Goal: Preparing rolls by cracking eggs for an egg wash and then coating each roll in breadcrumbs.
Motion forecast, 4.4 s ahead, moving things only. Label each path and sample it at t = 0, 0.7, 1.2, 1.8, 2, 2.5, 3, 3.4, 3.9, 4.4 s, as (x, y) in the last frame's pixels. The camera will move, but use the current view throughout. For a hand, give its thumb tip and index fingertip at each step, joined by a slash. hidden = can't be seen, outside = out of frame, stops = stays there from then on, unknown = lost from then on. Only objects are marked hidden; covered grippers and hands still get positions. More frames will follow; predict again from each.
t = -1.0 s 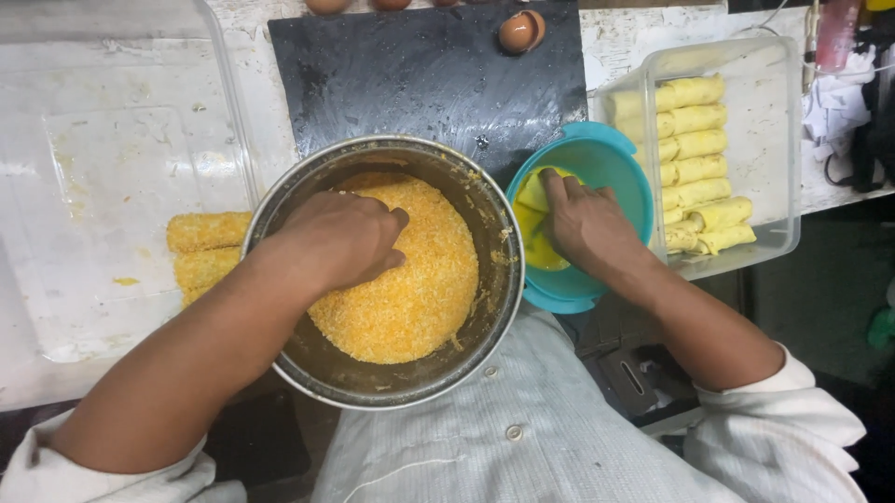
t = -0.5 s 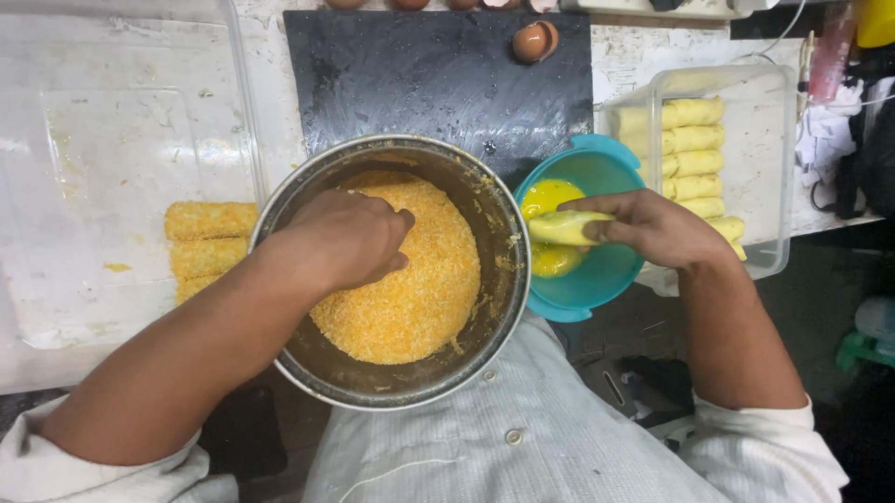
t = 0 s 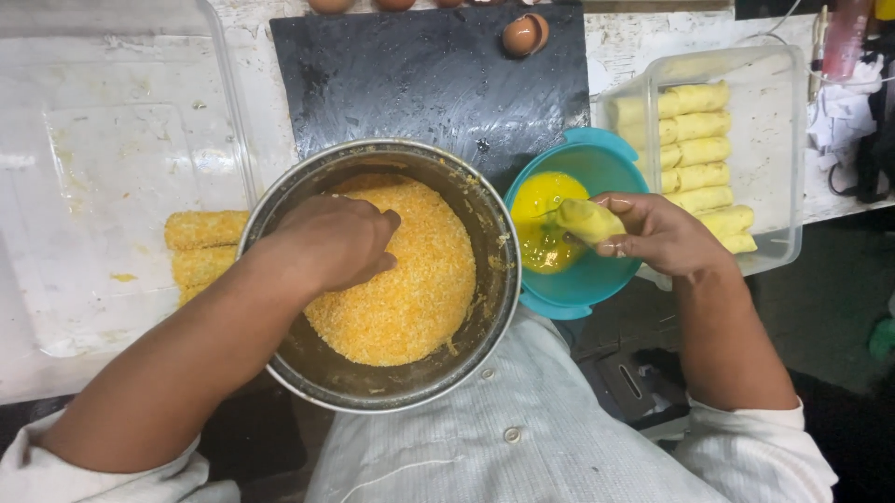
yellow filled pancake roll: (587, 219) (563, 220) (629, 215) (410, 290) (410, 290) (410, 290) (414, 267) (443, 285) (437, 264) (430, 244)
left hand: (385, 266)/(382, 227) (385, 263)/(381, 224) (389, 256)/(390, 221) (455, 235)/(453, 224) (467, 265)/(471, 247) (416, 344)/(349, 273) (421, 307)/(406, 199) (452, 312)/(419, 264) (470, 252)/(430, 246) (414, 263)/(402, 211)
right hand: (599, 249)/(574, 216) (556, 246)/(547, 212) (648, 217)/(645, 191) (498, 369)/(482, 354) (580, 312)/(574, 309) (601, 278)/(593, 264) (595, 279)/(588, 262) (600, 275)/(593, 257) (784, 206)/(788, 184) (723, 243)/(702, 204)

